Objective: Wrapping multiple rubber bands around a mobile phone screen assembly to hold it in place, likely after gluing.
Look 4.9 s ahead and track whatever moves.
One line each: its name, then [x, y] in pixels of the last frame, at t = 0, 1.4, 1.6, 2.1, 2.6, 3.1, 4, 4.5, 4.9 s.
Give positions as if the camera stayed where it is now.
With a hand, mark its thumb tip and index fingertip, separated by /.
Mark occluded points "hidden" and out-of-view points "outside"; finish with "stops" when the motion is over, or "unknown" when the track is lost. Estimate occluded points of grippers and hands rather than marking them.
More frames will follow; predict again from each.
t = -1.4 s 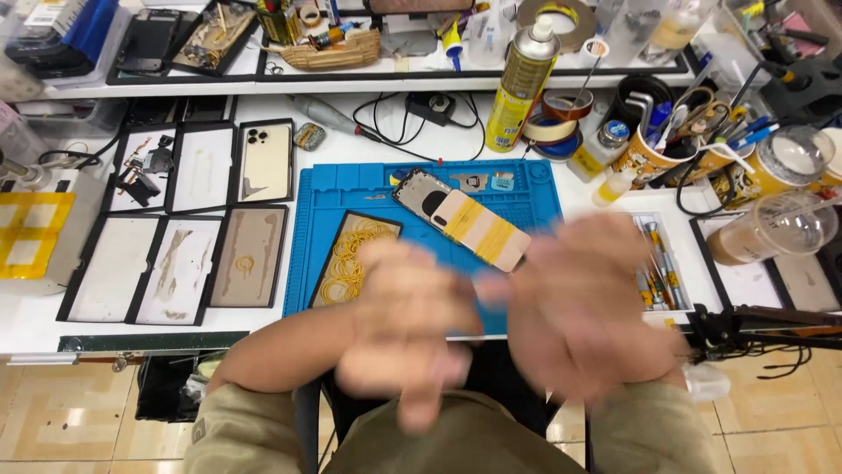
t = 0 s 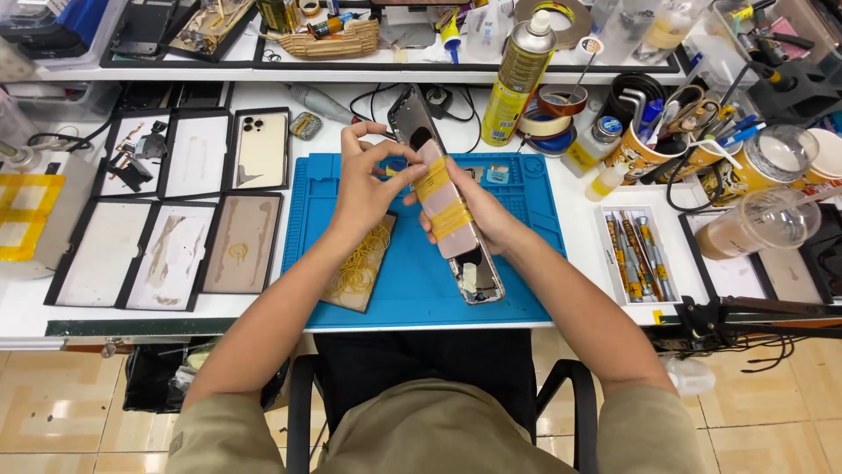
phone frame assembly wrapped in rubber bands: [445, 198] [454, 197] [458, 189] [444, 210] [463, 176] [456, 183] [438, 195] [441, 202] [440, 204]
yellow rubber band: hidden [428, 169] [436, 163] [365, 125] [250, 71] [396, 186] hidden hidden hidden
left hand: [424, 167]/[416, 160] [421, 166]/[421, 169] [431, 171]/[431, 172] [356, 117]/[369, 116] [253, 84]/[265, 76] [397, 186]/[405, 179] [404, 185]/[403, 169] [415, 185]/[413, 177] [407, 184]/[411, 181]
right hand: [448, 150]/[407, 186] [444, 160]/[427, 163] [447, 152]/[426, 160] [426, 183]/[406, 178] [477, 147]/[429, 158] [463, 145]/[428, 162] [435, 168]/[417, 167] [429, 185]/[413, 168] [434, 181]/[416, 166]

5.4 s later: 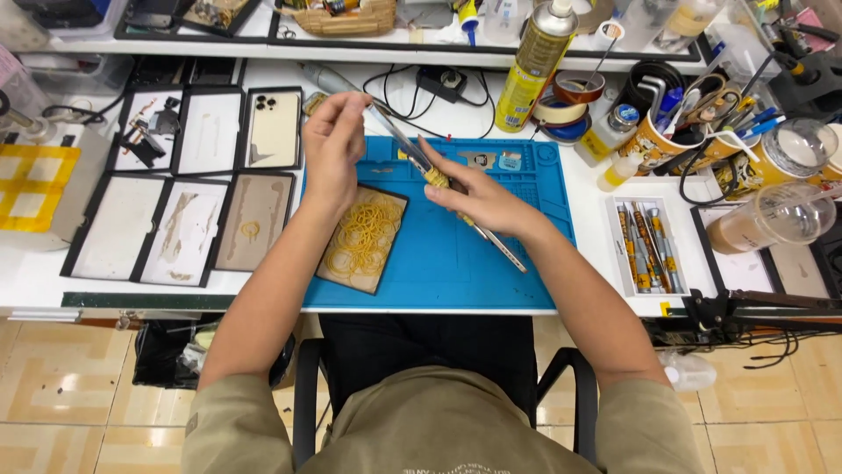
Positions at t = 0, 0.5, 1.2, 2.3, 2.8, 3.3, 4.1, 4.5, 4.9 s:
phone frame assembly wrapped in rubber bands: [445, 188] [472, 170] [465, 170] [460, 178] [449, 198] [469, 168] [455, 187] stops
yellow rubber band: [370, 105] [380, 149] hidden hidden hidden hidden hidden hidden hidden
yellow rubber band: hidden hidden hidden [445, 153] [252, 67] [380, 204] hidden hidden hidden
left hand: [363, 99]/[372, 99] [365, 132]/[373, 149] [393, 179]/[392, 169] [433, 160]/[437, 151] [241, 64]/[252, 53] [377, 200]/[379, 215] [429, 167]/[431, 154] [427, 168]/[429, 162] [427, 168]/[431, 163]
right hand: [425, 186]/[422, 148] [470, 135]/[439, 150] [460, 141]/[437, 148] [447, 155]/[435, 138] [437, 192]/[411, 169] [463, 140]/[441, 146] [444, 160]/[426, 148] stops

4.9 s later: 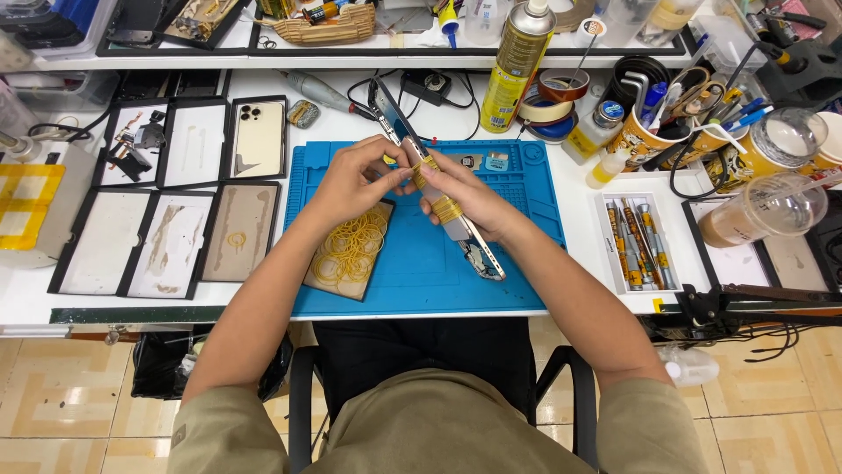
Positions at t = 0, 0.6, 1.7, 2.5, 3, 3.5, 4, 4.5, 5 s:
yellow rubber band: [420, 165] [416, 170] [411, 171] [385, 135] [308, 136] [370, 208] hidden hidden hidden
left hand: [406, 171]/[410, 166] [403, 179]/[409, 174] [398, 181]/[402, 176] [370, 136]/[390, 126] [303, 127]/[310, 139] [369, 208]/[363, 210] [390, 172]/[389, 160] [407, 173]/[406, 167] [403, 172]/[405, 166]
right hand: [422, 168]/[407, 151] [417, 172]/[406, 153] [420, 171]/[403, 157] [413, 178]/[402, 154] [434, 153]/[414, 158] [432, 146]/[418, 151] [424, 156]/[409, 149] stops

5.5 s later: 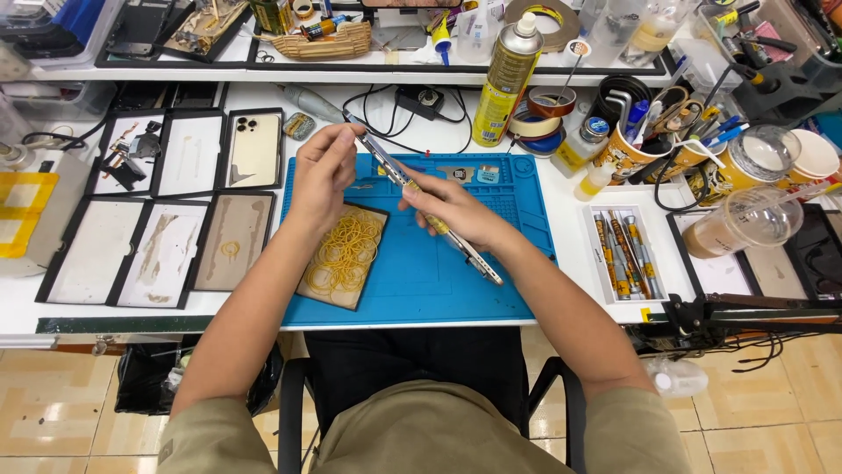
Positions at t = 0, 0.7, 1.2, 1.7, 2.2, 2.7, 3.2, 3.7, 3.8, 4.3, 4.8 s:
phone frame assembly wrapped in rubber bands: [425, 203] [435, 197] [438, 194] [437, 195] [433, 189] stops
black tray of yellow rubber bands: [342, 255] [342, 255] [342, 255] [342, 255] [342, 255] [358, 245] [364, 242] stops
yellow rubber band: [360, 130] [224, 93] [356, 183] [355, 228] hidden hidden hidden hidden hidden hidden hidden
yellow rubber band: hidden hidden hidden hidden hidden hidden hidden [434, 159] [429, 165] [423, 158] [405, 146]
left hand: [352, 133]/[365, 128] [220, 94]/[228, 97] [353, 178]/[349, 198] [359, 227]/[348, 229] [339, 202]/[319, 208] [343, 202]/[338, 210] [355, 165]/[348, 163] [428, 160]/[426, 155] [426, 163]/[425, 160] [415, 156]/[414, 158] [398, 138]/[406, 142]
right hand: [403, 189]/[398, 167] [420, 176]/[398, 171] [425, 162]/[408, 167] [424, 164]/[409, 166] [438, 148]/[397, 167] [438, 149]/[398, 167] [438, 149]/[406, 167] [441, 145]/[410, 164] [435, 150]/[411, 164] [434, 149]/[412, 164] [420, 161]/[413, 153]

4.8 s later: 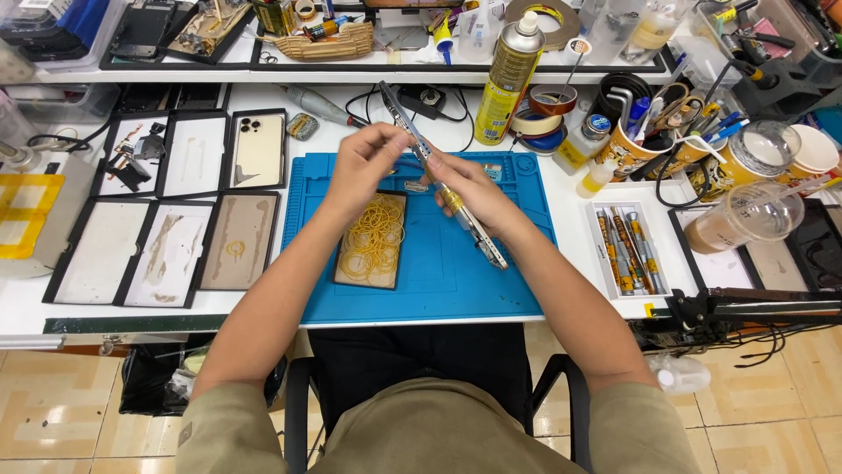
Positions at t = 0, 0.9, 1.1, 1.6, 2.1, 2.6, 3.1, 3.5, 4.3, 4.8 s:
phone frame assembly wrapped in rubber bands: [443, 183] [446, 186] [443, 186] [444, 186] [442, 185] [445, 179] [429, 194] [445, 185] stops
yellow rubber band: [413, 142] [385, 200] [377, 216] hidden hidden hidden hidden hidden hidden hidden
yellow rubber band: hidden hidden hidden hidden [429, 168] [432, 160] [346, 99] [270, 73] [384, 211] hidden
left hand: [406, 134]/[414, 138] [383, 189]/[385, 196] [380, 216]/[379, 215] [393, 185]/[385, 179] [424, 168]/[423, 164] [428, 164]/[428, 165] [333, 98]/[348, 92] [263, 77]/[281, 78] [387, 211]/[377, 212] [375, 197]/[363, 202]
right hand: [427, 158]/[420, 150] [435, 151]/[422, 154] [433, 155]/[421, 155] [433, 153]/[422, 155] [437, 154]/[420, 150] [442, 149]/[423, 145] [422, 175]/[404, 166] [441, 153]/[413, 166] [447, 139]/[418, 163] [446, 140]/[419, 164]

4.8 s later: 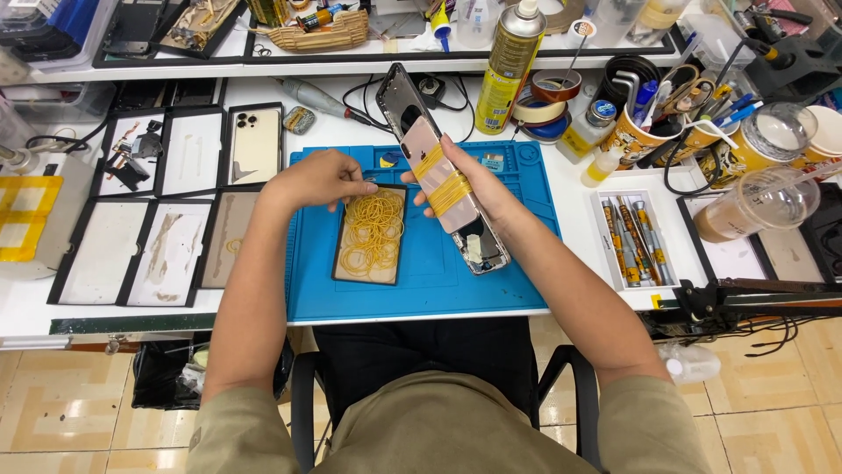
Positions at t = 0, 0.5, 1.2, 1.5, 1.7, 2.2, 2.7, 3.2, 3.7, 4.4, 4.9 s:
phone frame assembly wrapped in rubber bands: [441, 174] [442, 175] [440, 174] [437, 178] [436, 180] [441, 173] [427, 189] [434, 191] [442, 182] stops
yellow rubber band: hidden hidden hidden [429, 160] [426, 160] [426, 153] [344, 107] [235, 79] [366, 187] [376, 204] hidden
left hand: [371, 192]/[359, 197] [377, 207]/[373, 204] [395, 175]/[393, 164] [421, 160]/[419, 151] [420, 159]/[418, 153] [415, 155]/[418, 153] [335, 100]/[344, 101] [221, 74]/[238, 83] [366, 181]/[365, 195] [378, 202]/[365, 194] [419, 171]/[420, 163]
right hand: [441, 132]/[415, 157] [441, 133]/[414, 156] [439, 134]/[412, 157] [434, 142]/[408, 164] [428, 143]/[407, 161] [436, 141]/[418, 143] [414, 170]/[402, 161] [423, 164]/[401, 163] [430, 147]/[418, 150] stops

